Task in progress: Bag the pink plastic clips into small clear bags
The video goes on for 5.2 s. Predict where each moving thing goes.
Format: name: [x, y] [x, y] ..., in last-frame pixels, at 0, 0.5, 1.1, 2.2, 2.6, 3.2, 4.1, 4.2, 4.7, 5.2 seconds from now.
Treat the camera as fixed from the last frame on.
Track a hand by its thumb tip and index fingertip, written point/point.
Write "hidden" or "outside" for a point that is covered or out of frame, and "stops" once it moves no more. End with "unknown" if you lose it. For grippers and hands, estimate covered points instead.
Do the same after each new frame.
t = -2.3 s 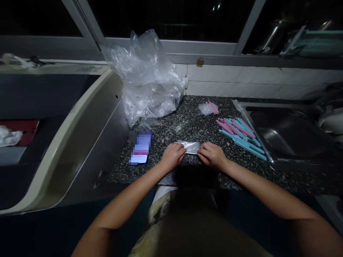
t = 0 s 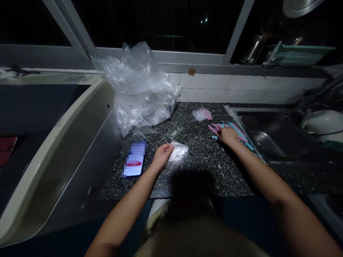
pink plastic clip: [215, 131] [196, 134] [181, 147] [182, 145] [179, 146] stops
left hand: [176, 146]/[173, 149] [175, 147]/[173, 150] [171, 146]/[170, 146] [173, 146]/[173, 149] [171, 149]/[173, 146] [172, 143]/[171, 150] [169, 142]/[171, 147] stops
right hand: [217, 134]/[219, 132] [198, 137]/[197, 137] [185, 149]/[184, 149] [185, 147]/[184, 146] [184, 149]/[182, 147] [177, 151]/[178, 146] stops

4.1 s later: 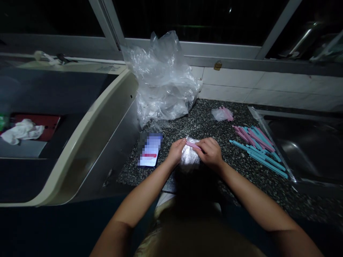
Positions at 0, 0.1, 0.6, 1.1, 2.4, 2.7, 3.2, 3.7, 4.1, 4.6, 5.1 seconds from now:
small clear plastic bag: [190, 154] [190, 154] [189, 155] [190, 155] [186, 150] [184, 148] [183, 147] [182, 147] [182, 147] [185, 148] [188, 148]
pink plastic clip: [195, 146] [194, 146] [194, 146] [195, 145] [197, 142] [200, 140] [203, 137] [201, 137] [202, 137] [203, 141] [215, 134]
left hand: [187, 139]/[188, 144] [187, 139]/[188, 144] [188, 139]/[187, 143] [188, 138]/[188, 143] [179, 132]/[181, 140] [177, 131]/[179, 138] [175, 130]/[177, 138] [174, 131]/[177, 138] [174, 132]/[177, 139] [179, 133]/[180, 139] [186, 140]/[184, 139]
right hand: [194, 148]/[195, 146] [194, 147]/[195, 146] [194, 147]/[195, 146] [194, 147]/[195, 145] [209, 140]/[210, 139] [214, 138]/[213, 137] [222, 136]/[219, 134] [219, 137]/[216, 136] [209, 140]/[211, 135] [202, 142]/[202, 140] [214, 135]/[213, 135]

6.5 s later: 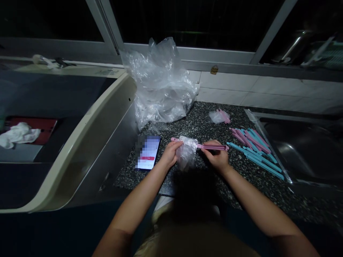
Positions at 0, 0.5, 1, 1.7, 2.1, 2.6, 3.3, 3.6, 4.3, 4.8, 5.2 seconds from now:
small clear plastic bag: [187, 152] [187, 152] [188, 153] [190, 154] [190, 155] [188, 156] [189, 157] [191, 153] [194, 153] [190, 157] [188, 151]
pink plastic clip: [199, 146] [193, 146] [188, 144] [189, 144] [190, 143] [192, 146] [193, 147] [196, 142] [198, 140] [193, 147] [189, 140]
left hand: [184, 142]/[183, 143] [184, 142]/[183, 145] [185, 144]/[185, 146] [188, 146]/[188, 146] [189, 146]/[188, 144] [188, 144]/[187, 147] [188, 144]/[188, 147] [190, 147]/[188, 149] [191, 150]/[188, 153] [188, 146]/[186, 145] [181, 141]/[180, 140]
right hand: [202, 148]/[203, 147] [201, 149]/[199, 147] [199, 149]/[199, 147] [199, 147]/[200, 146] [200, 146]/[201, 145] [197, 150]/[196, 150] [197, 150]/[197, 150] [200, 147]/[200, 147] [202, 145]/[202, 145] [197, 152]/[196, 149] [194, 153]/[196, 155]

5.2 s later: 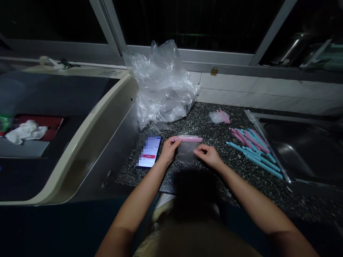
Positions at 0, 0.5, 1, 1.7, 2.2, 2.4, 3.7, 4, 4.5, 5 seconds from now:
small clear plastic bag: [188, 150] [187, 150] [188, 155] [216, 119] [219, 114] [218, 114] [216, 116] stops
pink plastic clip: [189, 139] [187, 140] [190, 145] [223, 115] [225, 114] [226, 113] hidden [225, 115] stops
small clear plastic bag: hidden hidden hidden hidden hidden hidden hidden hidden [146, 128] [183, 148]
left hand: [181, 140]/[180, 139] [181, 139]/[180, 139] [187, 143]/[185, 143] [211, 122]/[207, 115] [219, 122]/[217, 118] [218, 122]/[215, 117] [166, 102]/[166, 102] [151, 129]/[150, 129] [141, 126]/[141, 125] [177, 146]/[178, 147]
right hand: [194, 152]/[196, 154] [196, 149]/[198, 147] [198, 149]/[198, 144] [225, 121]/[224, 121] [227, 119]/[227, 119] [227, 118]/[229, 118] [196, 91]/[194, 88] [189, 100]/[188, 90] [167, 128]/[165, 127] [187, 140]/[187, 140]

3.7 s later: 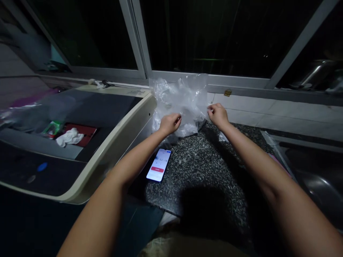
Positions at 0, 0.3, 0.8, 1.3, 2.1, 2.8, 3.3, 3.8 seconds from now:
small clear plastic bag: hidden hidden [159, 141] [192, 166] [209, 174] [205, 181] [201, 178] [194, 169]
large crumpled clear plastic bag: [180, 104] [180, 105] [182, 114] stops
left hand: [180, 119]/[180, 119] [163, 142]/[162, 142] [155, 139]/[155, 138] [187, 163]/[187, 165] [203, 173]/[200, 181] [204, 174]/[203, 180] [199, 169]/[197, 172] [187, 158]/[188, 161]
right hand: [209, 111]/[207, 108] [202, 119]/[202, 110] [179, 144]/[176, 142] [198, 158]/[197, 158] [213, 162]/[213, 163] [205, 171]/[206, 173] [204, 173]/[207, 176] [197, 179]/[201, 180]

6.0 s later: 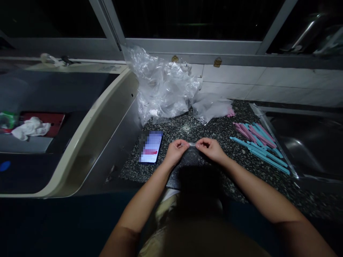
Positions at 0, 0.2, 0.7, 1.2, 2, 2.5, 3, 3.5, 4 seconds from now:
small clear plastic bag: [192, 153] [193, 153] [194, 153] [193, 152] [194, 152] [177, 141] [192, 151] stops
pink plastic clip: hidden hidden hidden hidden [262, 137] [233, 130] [201, 144] [196, 146] [195, 146]
left hand: [191, 145]/[188, 146] [191, 146]/[188, 147] [192, 146]/[187, 147] [193, 146]/[189, 147] [194, 148]/[193, 147] [174, 137]/[175, 139] [189, 143]/[190, 145] [189, 145]/[188, 151] [183, 137]/[183, 147]
right hand: [196, 146]/[196, 148] [196, 146]/[197, 148] [198, 145]/[199, 148] [197, 147]/[197, 149] [261, 140]/[264, 139] [235, 134]/[235, 134] [204, 147]/[202, 145] [200, 150]/[197, 147] [215, 141]/[212, 140]

